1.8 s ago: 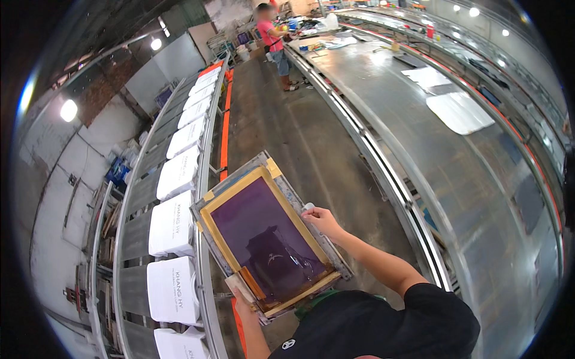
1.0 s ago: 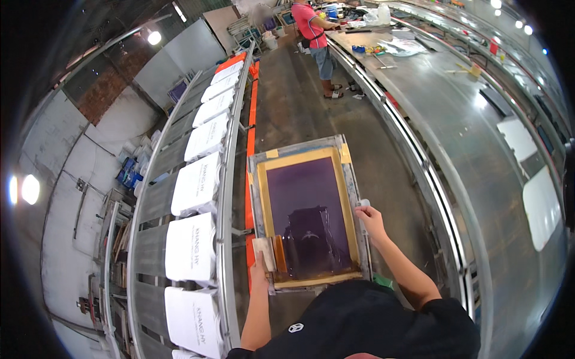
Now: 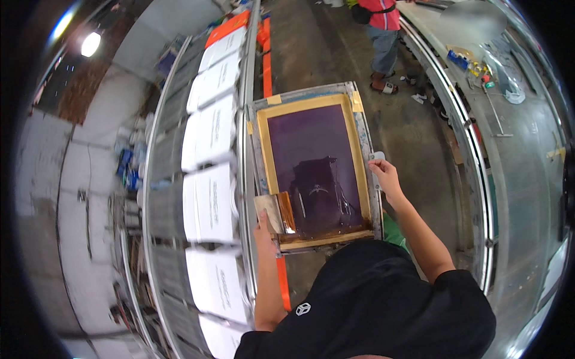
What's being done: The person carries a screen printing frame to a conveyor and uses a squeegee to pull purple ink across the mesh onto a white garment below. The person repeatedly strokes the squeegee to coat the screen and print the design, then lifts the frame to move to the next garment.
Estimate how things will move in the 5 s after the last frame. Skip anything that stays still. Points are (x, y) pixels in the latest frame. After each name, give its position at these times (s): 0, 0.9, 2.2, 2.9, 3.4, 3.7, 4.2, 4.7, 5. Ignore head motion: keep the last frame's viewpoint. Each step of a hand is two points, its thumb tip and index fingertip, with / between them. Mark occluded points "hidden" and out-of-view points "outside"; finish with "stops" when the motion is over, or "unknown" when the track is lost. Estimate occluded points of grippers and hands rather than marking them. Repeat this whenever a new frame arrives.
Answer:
screen printing frame with purple mesh: (314, 169) (275, 32) outside outside outside outside outside outside outside
wooden squeegee with orange blade: (274, 214) (256, 64) (272, 1) outside outside outside outside outside outside
left hand: (262, 212)/(270, 215) (247, 62)/(255, 69) outside/(271, 3) outside outside outside outside outside outside
right hand: (371, 164)/(368, 162) (299, 16)/(298, 18) outside outside outside outside outside outside outside

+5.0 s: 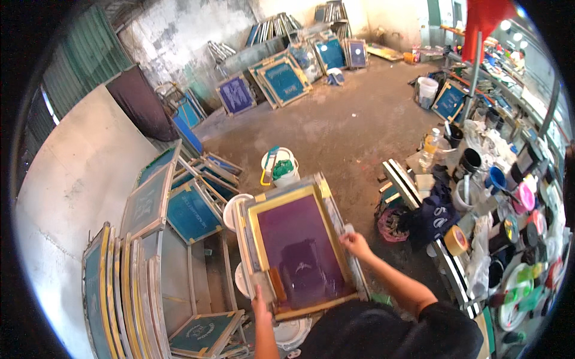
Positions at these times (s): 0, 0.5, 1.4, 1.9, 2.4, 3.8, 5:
screen printing frame with purple mesh: (299, 251) (272, 182) (337, 108) (365, 91) (406, 88) (483, 105) (518, 137)
wooden squeegee with orange blade: (268, 285) (253, 220) (310, 117) (341, 96) (385, 85) (468, 98) (512, 129)
left hand: (258, 284)/(262, 288) (244, 217)/(250, 224) (305, 112)/(306, 119) (338, 88)/(338, 95) (383, 80)/(383, 86) (470, 94)/(469, 99) (514, 126)/(512, 130)
right hand: (341, 240)/(341, 240) (304, 168)/(303, 168) (357, 112)/(358, 113) (381, 95)/(382, 97) (415, 97)/(416, 98) (483, 111)/(484, 112) (514, 141)/(514, 143)

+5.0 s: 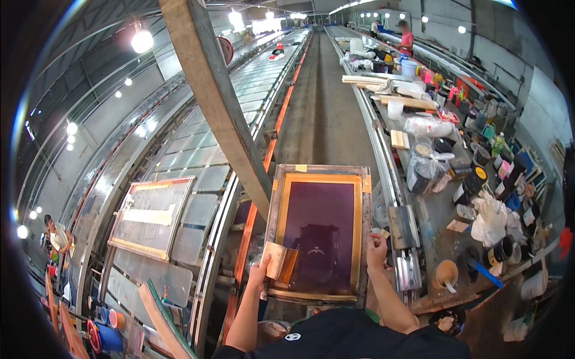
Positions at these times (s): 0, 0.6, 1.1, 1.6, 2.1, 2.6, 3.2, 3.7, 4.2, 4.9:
screen printing frame with purple mesh: (319, 235) (319, 160) (308, 134) (273, 98) (265, 89) (264, 82) (260, 73) (268, 66) (275, 64) (291, 52)
wooden squeegee with orange blade: (279, 262) (299, 188) (300, 153) (276, 117) (271, 104) (271, 94) (265, 83) (273, 74) (276, 69) (286, 56)
left hand: (267, 256)/(272, 262) (287, 181)/(292, 190) (291, 149)/(294, 157) (268, 117)/(269, 123) (265, 103)/(266, 109) (265, 94)/(267, 98) (260, 82)/(261, 87) (269, 73)/(270, 78) (273, 66)/(273, 71) (283, 53)/(283, 58)
right hand: (368, 237)/(370, 236) (363, 145)/(364, 146) (339, 113)/(341, 112) (298, 72)/(296, 70) (293, 41)/(288, 46) (281, 37)/(281, 40) (278, 35)/(276, 37) (286, 35)/(285, 39) (298, 32)/(294, 36) (316, 25)/(309, 26)

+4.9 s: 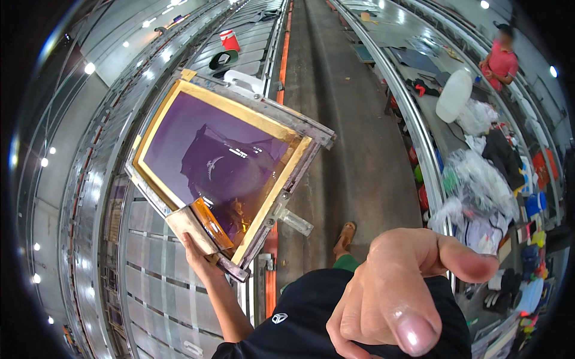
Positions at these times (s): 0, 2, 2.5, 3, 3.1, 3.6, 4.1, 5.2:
screen printing frame with purple mesh: (220, 169) (265, 36) (272, 18) (273, 13) (275, 12) (284, 7) (278, 4) (288, 4)
wooden squeegee with orange blade: (199, 229) (268, 56) (278, 31) (279, 24) (281, 23) (289, 15) (284, 13) (284, 7)
left hand: (183, 235)/(193, 227) (262, 54)/(263, 60) (273, 30)/(274, 35) (275, 23)/(276, 27) (278, 22)/(278, 26) (286, 14)/(286, 19) (282, 12)/(282, 15) (282, 4)/(281, 8)
right hand: (510, 238)/(412, 327) outside outside outside outside outside outside outside

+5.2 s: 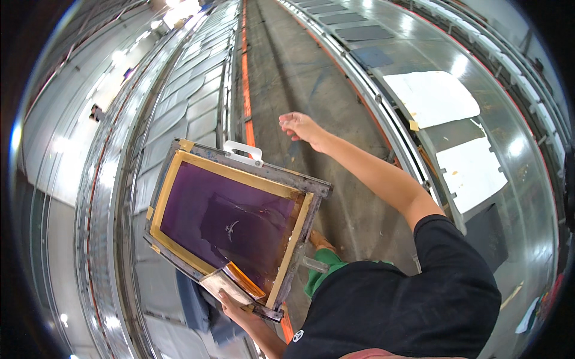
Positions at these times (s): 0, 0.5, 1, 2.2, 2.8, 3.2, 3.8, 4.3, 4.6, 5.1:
screen printing frame with purple mesh: (231, 224) (259, 117) (335, 57) (391, 76) (391, 83) (393, 79) stops
wooden squeegee with orange blade: (233, 285) (233, 150) (307, 68) (367, 60) (367, 74) (365, 78) (364, 63) (373, 68) (376, 79) (366, 67)
left hand: (218, 291)/(224, 283) (220, 144)/(226, 148) (300, 61)/(301, 68) (366, 53)/(366, 59) (357, 74)/(365, 71) (355, 74)/(366, 75) (352, 61)/(361, 64) (370, 64)/(376, 64) (370, 79)/(376, 78) (360, 65)/(364, 65)
right hand: (280, 120)/(278, 120) (295, 61)/(293, 70) (371, 39)/(371, 39) (415, 89)/(417, 91) (415, 97)/(416, 98) (416, 93)/(419, 94) (412, 92)/(415, 93) stops

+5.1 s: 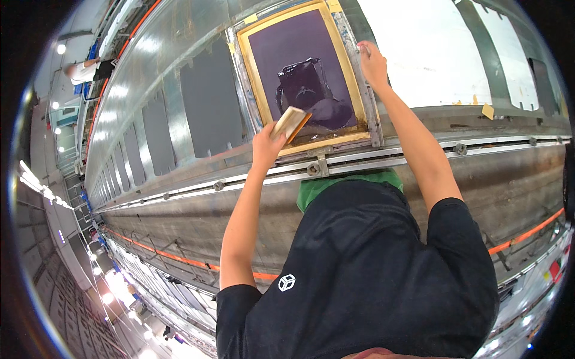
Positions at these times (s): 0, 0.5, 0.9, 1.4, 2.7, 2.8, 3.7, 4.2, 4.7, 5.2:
screen printing frame with purple mesh: (302, 76) (304, 83) (304, 83) (304, 83) (299, 77) (287, 80) (218, 112) (214, 111) (216, 110) (229, 112)
wooden squeegee with orange blade: (290, 126) (305, 97) (309, 91) (306, 75) (316, 136) (307, 142) (201, 149) (215, 112) (212, 156) (230, 149)
left hand: (285, 137)/(280, 127) (294, 103)/(295, 93) (297, 98)/(304, 88) (293, 85)/(295, 73) (304, 152)/(311, 132) (295, 160)/(300, 140) (207, 154)/(204, 154) (213, 127)/(210, 112) (211, 169)/(206, 156) (225, 160)/(224, 148)
right hand: (362, 47)/(359, 44) (336, 60)/(338, 43) (328, 95)/(318, 81) (323, 78)/(314, 64) (360, 46)/(358, 43) (350, 47)/(348, 44) (256, 84)/(258, 81) (251, 87)/(252, 83) (250, 80)/(251, 77) (262, 81)/(266, 77)

